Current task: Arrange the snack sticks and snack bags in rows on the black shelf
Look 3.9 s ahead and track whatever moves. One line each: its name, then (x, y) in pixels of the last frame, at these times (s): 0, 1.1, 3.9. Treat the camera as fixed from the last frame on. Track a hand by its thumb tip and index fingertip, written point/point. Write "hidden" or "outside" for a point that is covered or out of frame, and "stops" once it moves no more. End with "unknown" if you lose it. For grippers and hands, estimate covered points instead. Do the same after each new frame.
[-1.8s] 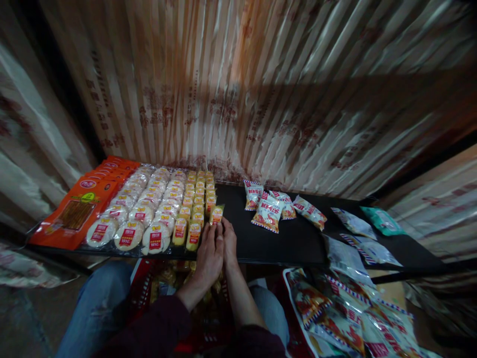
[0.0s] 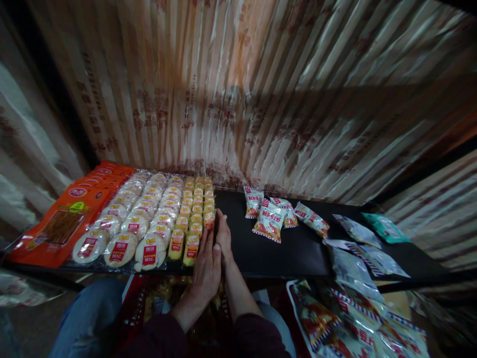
left hand: (217, 245)/(216, 233) (219, 242)/(222, 225) (176, 334)/(172, 336)
right hand: (225, 215)/(217, 209) (228, 194)/(217, 191) (191, 324)/(185, 318)

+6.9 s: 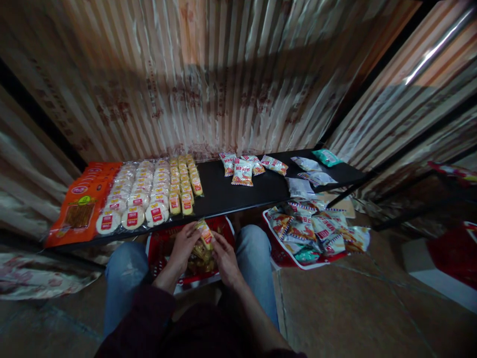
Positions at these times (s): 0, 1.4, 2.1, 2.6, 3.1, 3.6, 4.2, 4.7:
yellow wrapped snack stick: (206, 235) (208, 230) (209, 227) (207, 220) (208, 211) (206, 197) (203, 193) (201, 193)
left hand: (204, 231)/(201, 225) (207, 235)/(207, 229) (208, 231)/(208, 227) (207, 224)/(204, 222) (205, 222)/(204, 213) (205, 207)/(205, 198) (207, 206)/(206, 195) (207, 202)/(202, 193)
right hand: (211, 239)/(209, 233) (221, 237)/(222, 226) (218, 235)/(220, 222) (208, 234)/(209, 221) (208, 221)/(211, 211) (205, 204)/(206, 197) stops

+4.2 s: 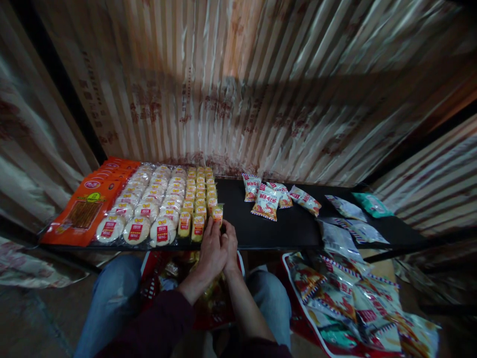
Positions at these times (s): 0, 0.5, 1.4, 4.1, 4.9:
left hand: (221, 237)/(221, 221) (222, 233)/(217, 218) (221, 239)/(217, 226) (190, 281)/(193, 268) (192, 299)/(201, 285)
right hand: (220, 232)/(219, 222) (220, 230)/(217, 221) (223, 209)/(217, 204) (201, 267)/(197, 270) (213, 273)/(212, 283)

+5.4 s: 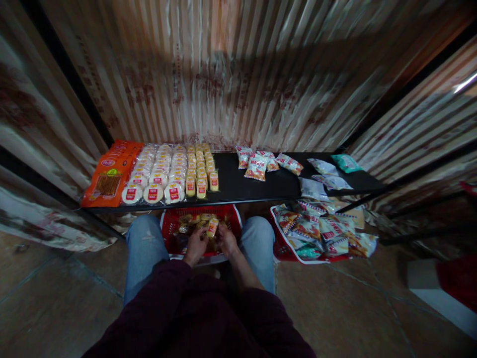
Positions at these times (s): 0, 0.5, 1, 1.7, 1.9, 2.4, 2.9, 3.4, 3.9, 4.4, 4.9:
yellow wrapped snack stick: (212, 228) (212, 226) (209, 224) (203, 227) (202, 228) (201, 230) (203, 226) (214, 225) (224, 205) (222, 187) (217, 186)
left hand: (207, 239)/(210, 229) (206, 238)/(210, 229) (209, 232)/(208, 231) (201, 230)/(202, 229) unknown
right hand: (219, 225)/(217, 225) (215, 226)/(212, 224) (211, 229)/(212, 225) (213, 227)/(211, 224) (213, 227)/(210, 224) (211, 228)/(207, 225) (208, 228)/(207, 225) (214, 230)/(213, 225) (225, 208)/(225, 201) (223, 188)/(222, 183) (219, 187)/(218, 182)

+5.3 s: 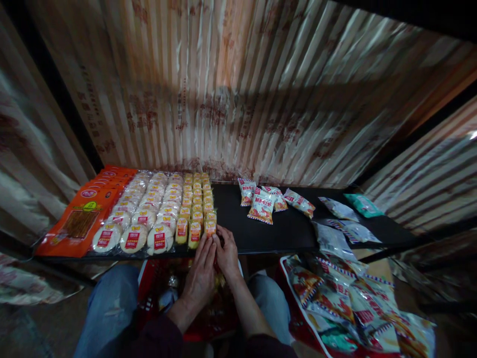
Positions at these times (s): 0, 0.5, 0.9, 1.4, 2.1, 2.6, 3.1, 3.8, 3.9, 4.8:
left hand: (208, 264)/(217, 243) (209, 260)/(213, 242) (211, 257)/(212, 239) (215, 249)/(216, 232) (214, 245)/(214, 229) (214, 245)/(214, 230) (214, 245)/(214, 229) stops
right hand: (217, 235)/(216, 226) (225, 220)/(220, 213) (224, 218)/(219, 212) (224, 205)/(219, 201) (225, 197)/(219, 194) (221, 193)/(215, 190) (218, 185)/(209, 183) (221, 176)/(212, 176) (220, 176)/(210, 176) (237, 203)/(227, 197)

